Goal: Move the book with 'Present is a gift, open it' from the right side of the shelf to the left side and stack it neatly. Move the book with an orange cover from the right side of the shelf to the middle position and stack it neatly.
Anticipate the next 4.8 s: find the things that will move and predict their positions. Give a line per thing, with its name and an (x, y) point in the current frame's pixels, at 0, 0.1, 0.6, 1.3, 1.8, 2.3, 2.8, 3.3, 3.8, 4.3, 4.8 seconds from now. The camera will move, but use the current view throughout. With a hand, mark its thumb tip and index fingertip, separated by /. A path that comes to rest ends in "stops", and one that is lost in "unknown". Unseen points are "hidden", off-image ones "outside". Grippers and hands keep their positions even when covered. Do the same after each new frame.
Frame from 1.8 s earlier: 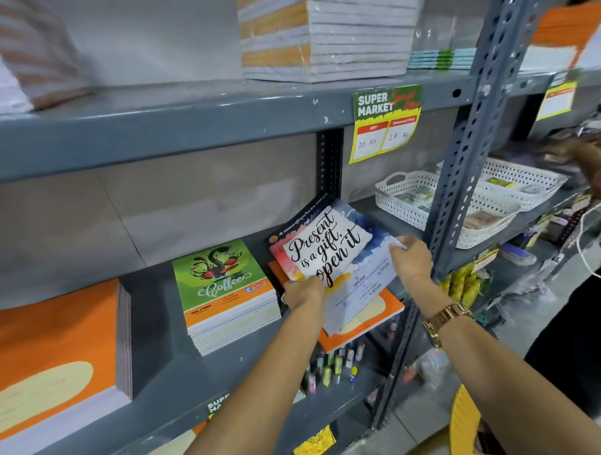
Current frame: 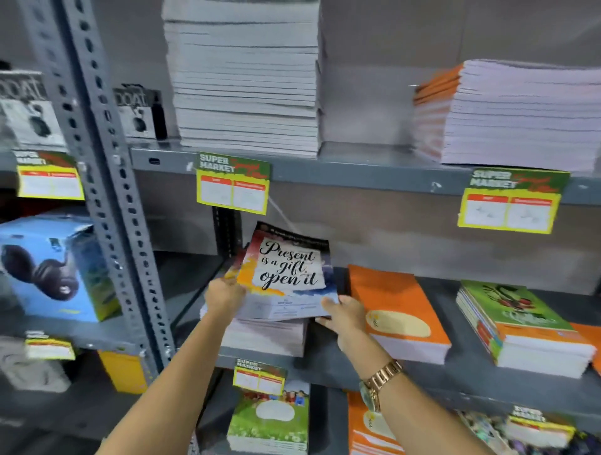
'Present is a gift, open it' book: (285, 274) (277, 276) (269, 281) (253, 277) stops
orange cover book: (590, 340) (590, 340) (590, 340) (590, 340) (590, 340) outside outside (585, 305) (422, 292) (396, 301) (390, 302)
left hand: (239, 290)/(241, 287) (228, 285)/(232, 287) (219, 289)/(218, 288) (453, 276)/(450, 271) outside outside outside (523, 327)/(525, 324) (382, 310)/(384, 308) (362, 310)/(358, 309) (467, 302)/(468, 294)
right hand: (321, 303)/(321, 303) (307, 308)/(309, 307) (297, 312)/(300, 319) (548, 315)/(538, 307) outside outside outside outside (460, 321)/(453, 316) (453, 330)/(437, 322) (584, 337)/(565, 311)

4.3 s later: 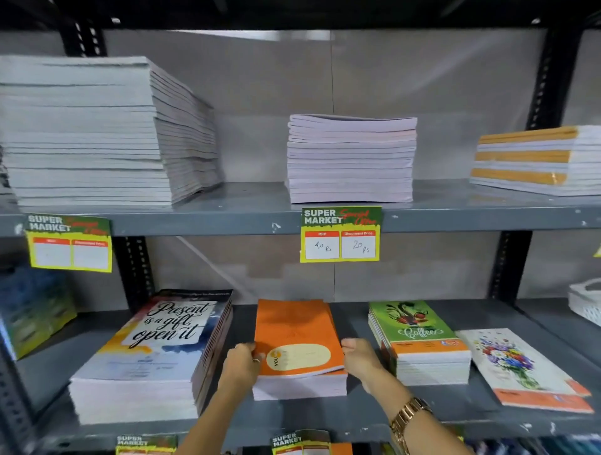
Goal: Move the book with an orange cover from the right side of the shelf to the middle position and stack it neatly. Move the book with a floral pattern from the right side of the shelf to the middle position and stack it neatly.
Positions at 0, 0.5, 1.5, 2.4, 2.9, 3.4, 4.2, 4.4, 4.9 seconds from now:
floral cover book: (514, 361) (514, 361) (522, 359) (504, 317) (417, 322) (413, 324) stops
floral cover book: (540, 396) (540, 396) (540, 396) (540, 396) (540, 396) (540, 396) (514, 359) (513, 359) (520, 349)
left hand: (260, 352)/(260, 351) (353, 327)/(357, 319) (534, 402)/(492, 373) (481, 433)/(460, 391) (427, 430)/(418, 391) (438, 427)/(427, 390) (509, 422)/(496, 387) stops
right hand: (348, 357)/(337, 351) (451, 346)/(436, 322) (553, 390)/(570, 401) (560, 340)/(546, 340) (465, 337)/(464, 338) (474, 326)/(477, 332) (536, 378)/(566, 385) (540, 386)/(571, 385) (567, 365)/(585, 367)

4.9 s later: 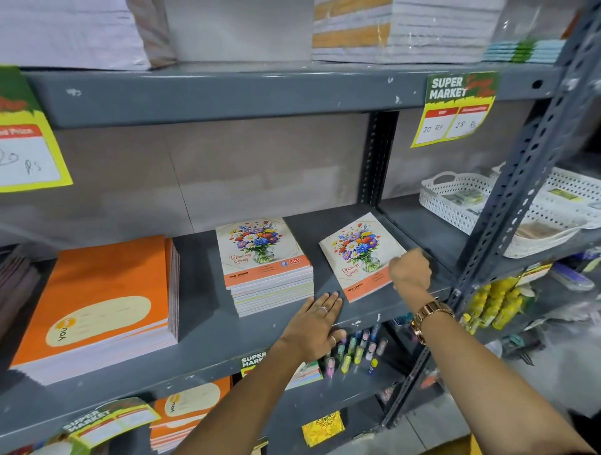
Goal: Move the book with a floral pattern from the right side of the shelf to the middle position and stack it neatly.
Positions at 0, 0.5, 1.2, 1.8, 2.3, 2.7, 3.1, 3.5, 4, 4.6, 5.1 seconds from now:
floral cover book: (362, 253) (349, 224) (256, 242) (261, 243) stops
left hand: (342, 327)/(340, 293) (318, 344)/(317, 307) (236, 344)/(241, 317) (205, 268)/(204, 260) (224, 247)/(243, 253) (226, 245)/(250, 252) (236, 250)/(233, 243) (237, 258)/(232, 240) (252, 269)/(246, 246) (246, 283)/(246, 253) (244, 283)/(246, 255)
right hand: (396, 261)/(411, 259) (391, 232)/(398, 221) (293, 246)/(294, 246) (312, 239)/(302, 248) (307, 222)/(301, 235) (300, 229)/(278, 248) (289, 241)/(284, 239) (290, 246)/(289, 230) (280, 260)/(282, 249) (308, 288)/(290, 265) (305, 288)/(288, 265)

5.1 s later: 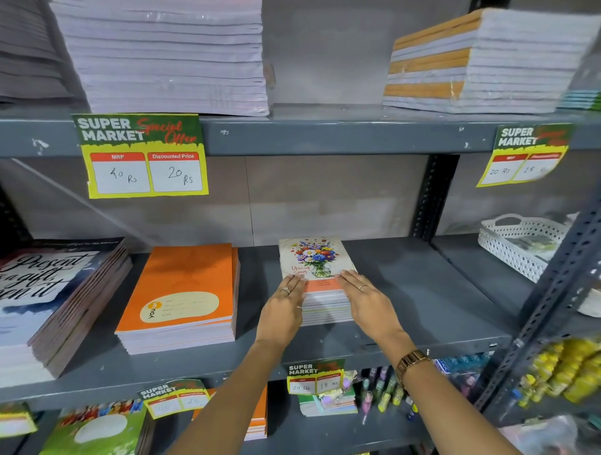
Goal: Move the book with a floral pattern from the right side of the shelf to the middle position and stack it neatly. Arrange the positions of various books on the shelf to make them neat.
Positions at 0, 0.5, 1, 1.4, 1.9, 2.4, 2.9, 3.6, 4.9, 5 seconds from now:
left hand: (299, 296)/(303, 270) (254, 308)/(239, 271) (184, 323)/(170, 287) (159, 329)/(169, 298) (161, 326)/(171, 304) (160, 322)/(173, 304) (137, 325)/(134, 306) outside outside outside
right hand: (354, 310)/(339, 285) (308, 285)/(303, 261) (224, 306)/(221, 278) (197, 319)/(200, 293) (195, 322)/(201, 294) (203, 322)/(200, 293) (185, 319)/(195, 279) (42, 333)/(52, 290) outside/(5, 310) outside/(5, 310)

